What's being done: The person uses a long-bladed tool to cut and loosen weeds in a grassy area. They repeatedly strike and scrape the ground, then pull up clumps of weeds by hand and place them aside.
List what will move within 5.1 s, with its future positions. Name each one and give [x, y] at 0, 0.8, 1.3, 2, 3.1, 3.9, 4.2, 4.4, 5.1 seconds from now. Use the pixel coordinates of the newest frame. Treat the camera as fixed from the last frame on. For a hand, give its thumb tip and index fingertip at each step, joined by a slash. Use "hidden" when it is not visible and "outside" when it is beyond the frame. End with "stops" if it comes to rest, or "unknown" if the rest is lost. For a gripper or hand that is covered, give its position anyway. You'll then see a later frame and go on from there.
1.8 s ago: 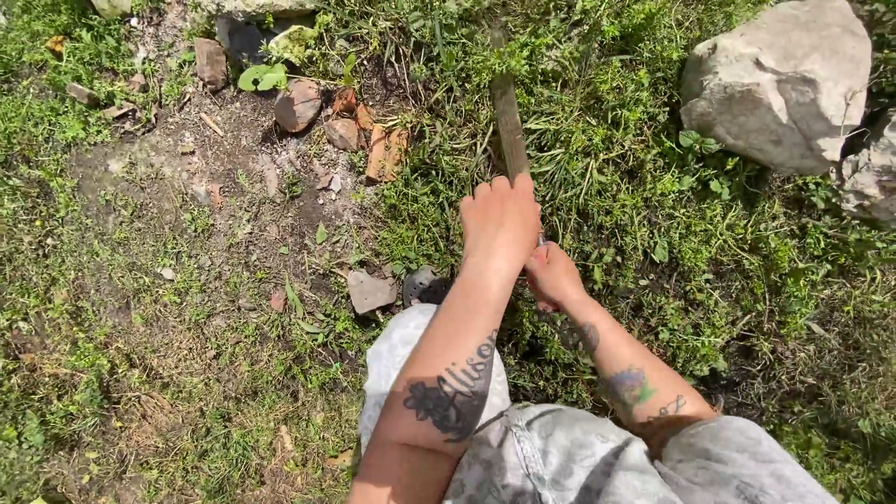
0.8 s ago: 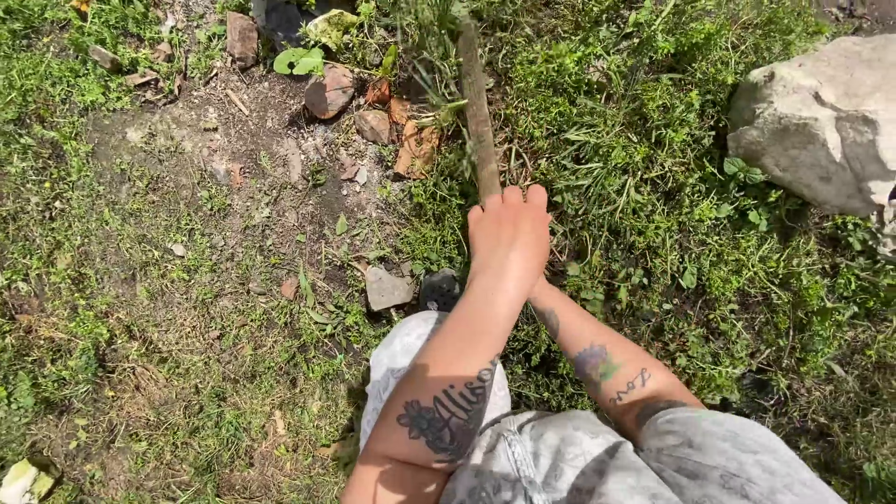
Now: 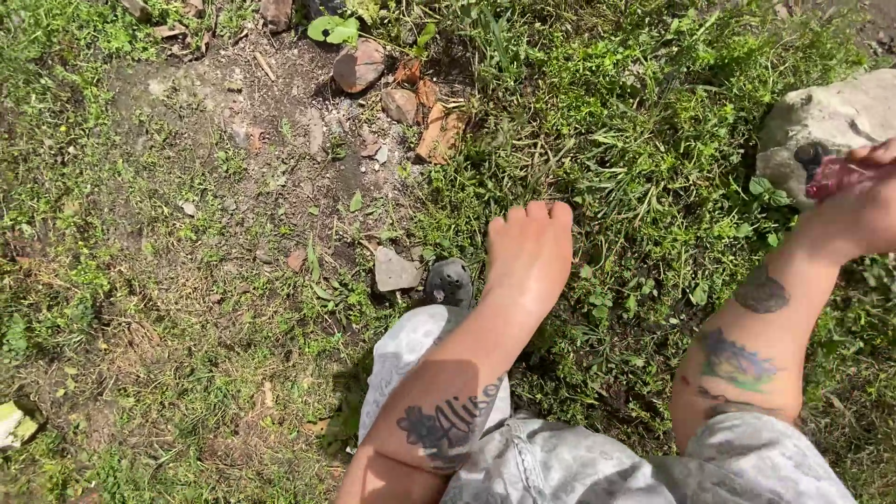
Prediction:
machete with red handle: [848, 176] [606, 151] [763, 93] [659, 139] [503, 127] [498, 232] [577, 193] [773, 294] [475, 247]
left hand: [556, 234]/[554, 221] [651, 226]/[650, 211] [583, 252]/[580, 237] [586, 288]/[585, 270] [548, 288]/[547, 279] [557, 300]/[554, 287] [592, 320]/[588, 296] [574, 328]/[572, 313] [535, 335]/[531, 318]
right hand: outside/[872, 159] [617, 258]/[615, 252] [630, 155]/[667, 146] [625, 278]/[641, 272] [552, 208]/[560, 204] [528, 327]/[532, 311] [607, 348]/[623, 330] [785, 246]/[785, 259] [552, 354]/[558, 339]

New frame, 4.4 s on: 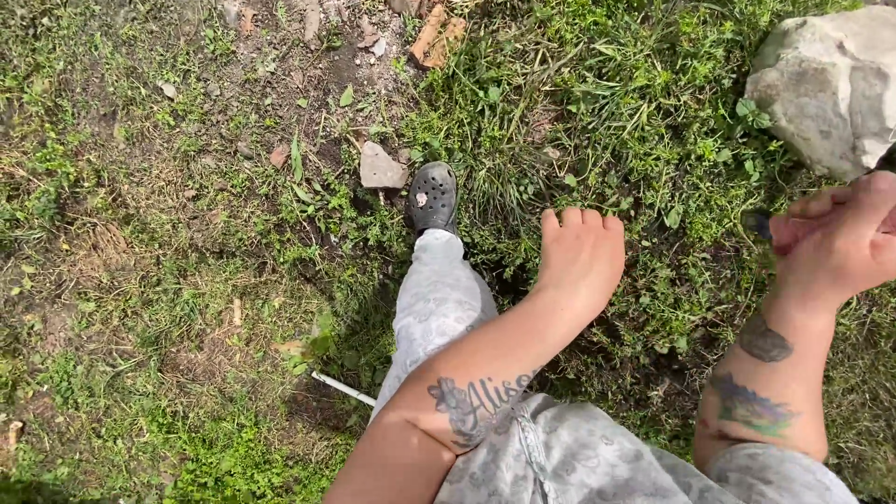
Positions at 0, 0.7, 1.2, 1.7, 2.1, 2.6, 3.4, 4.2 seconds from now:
machete with red handle: [812, 227] [483, 163] [785, 133] [533, 131] [775, 69] [455, 80] outside [525, 104]
left hand: [601, 246]/[600, 231] [558, 251]/[555, 234] [565, 253]/[560, 241] [575, 261]/[568, 243] [559, 258]/[553, 243] [520, 278]/[514, 258] [553, 244]/[543, 220] [579, 290]/[577, 263]
right hand: [842, 176]/[836, 191] [550, 281]/[557, 268] [726, 129]/[802, 117] [559, 261]/[572, 251] [688, 221]/[714, 215] [479, 180]/[490, 167] [661, 17]/[725, 9] [550, 264]/[557, 234]

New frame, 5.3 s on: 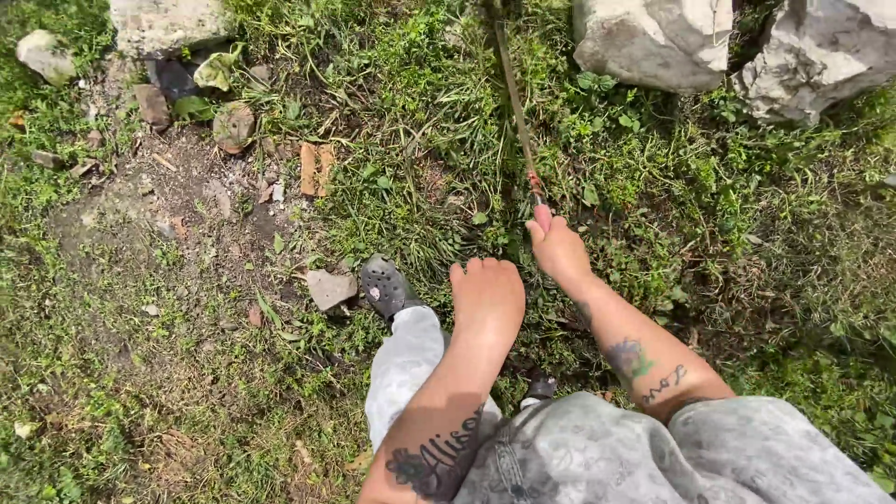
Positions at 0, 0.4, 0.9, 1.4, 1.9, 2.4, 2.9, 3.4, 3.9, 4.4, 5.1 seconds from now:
machete with red handle: [519, 119] [257, 176] [531, 153] [418, 206] [586, 225] [560, 241] [658, 244] [760, 288] [865, 42] [872, 63] [881, 88]
left hand: [503, 280]/[499, 272] [528, 298]/[521, 291] [536, 299]/[530, 285] [543, 308]/[533, 298] [528, 373]/[511, 357] [501, 331]/[488, 315] [513, 356]/[501, 340] [534, 346]/[524, 335] [541, 338]/[529, 325] [550, 313]/[539, 302] [545, 302]/[533, 292]
right hand: [534, 219]/[556, 227] [490, 204]/[497, 176] [531, 263]/[546, 267] [527, 307]/[536, 295] [631, 333]/[656, 336] [629, 359]/[652, 364] [688, 359]/[713, 370] [742, 345]/[755, 346] [855, 69]/[868, 63] unknown

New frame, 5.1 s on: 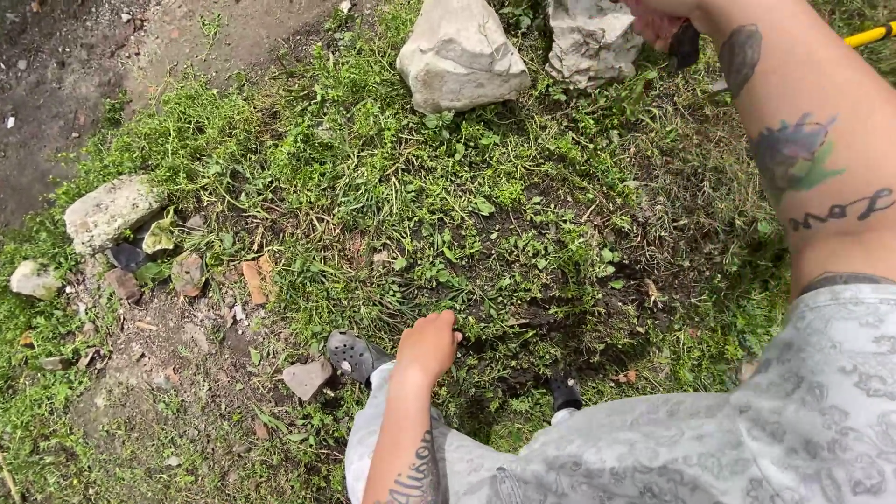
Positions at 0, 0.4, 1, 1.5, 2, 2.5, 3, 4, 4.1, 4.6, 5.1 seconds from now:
machete with red handle: [658, 25] [639, 18] [601, 5] [483, 56] [381, 172] [348, 201] [351, 15] [574, 85] [562, 64] [492, 283] [536, 86]
left hand: [460, 334]/[448, 328] [467, 335]/[455, 326] [449, 332]/[439, 318] [407, 322]/[393, 309] [374, 308]/[371, 294] [366, 291]/[365, 281] [375, 324]/[370, 310] [398, 301]/[395, 294] [410, 310]/[405, 297] [411, 295]/[410, 289] [407, 314]/[412, 313]
right hand: [618, 4]/[626, 22] outside outside/[637, 30] outside [397, 252]/[410, 265] [421, 286]/[435, 289] [344, 73]/[351, 70] [545, 118]/[554, 114] [512, 118]/[533, 100] [570, 352]/[571, 341] [518, 174]/[531, 159]

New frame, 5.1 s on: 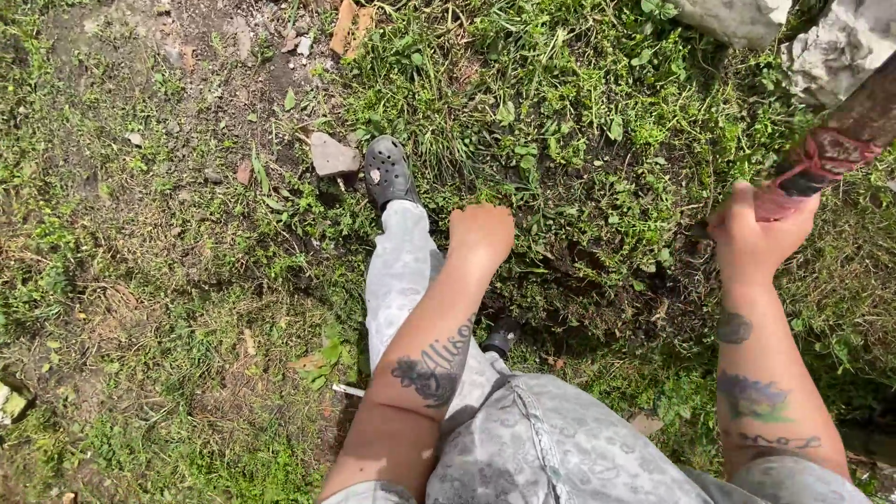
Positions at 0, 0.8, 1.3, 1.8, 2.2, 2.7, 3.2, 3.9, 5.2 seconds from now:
machete with red handle: [854, 129] [568, 199] [734, 171] [491, 343] [484, 314] [486, 295] [482, 343] [599, 339] [627, 322]
left hand: [497, 228]/[496, 229] [438, 292]/[437, 278] [397, 354]/[394, 343] [419, 407]/[420, 400] [414, 429]/[415, 421] [425, 464]/[425, 454] [413, 447]/[416, 442] [418, 431]/[420, 425] [446, 412]/[447, 405]
right hand: [728, 190]/[757, 187] [595, 309]/[604, 309] [688, 215]/[693, 219] [556, 370]/[568, 364] [577, 367]/[578, 347] [549, 368]/[553, 347] [558, 401]/[555, 378] [636, 418]/[641, 398] [634, 425]/[644, 400]

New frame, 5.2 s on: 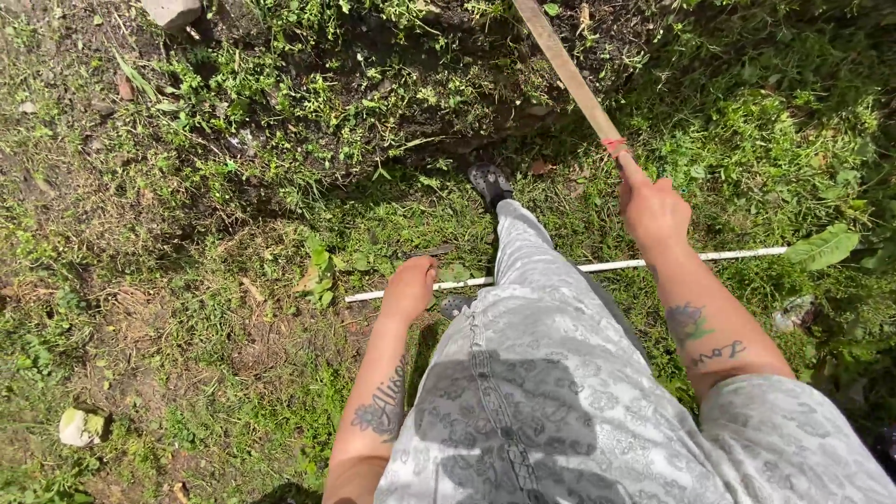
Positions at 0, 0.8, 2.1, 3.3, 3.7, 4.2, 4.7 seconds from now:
machete with red handle: [577, 87] [561, 60] [587, 69] [585, 99] outside [597, 150] outside
left hand: [433, 272]/[434, 267] [443, 273]/[443, 265] [442, 277]/[441, 273] [417, 284]/[417, 280] [412, 301]/[412, 294] [435, 275]/[435, 269] [429, 280]/[431, 273]
right hand: [623, 193]/[626, 162] [569, 161]/[586, 128] [596, 165]/[602, 174] [619, 205]/[627, 216] [679, 104]/[689, 117] [634, 237]/[650, 251] [643, 26]/[640, 54]

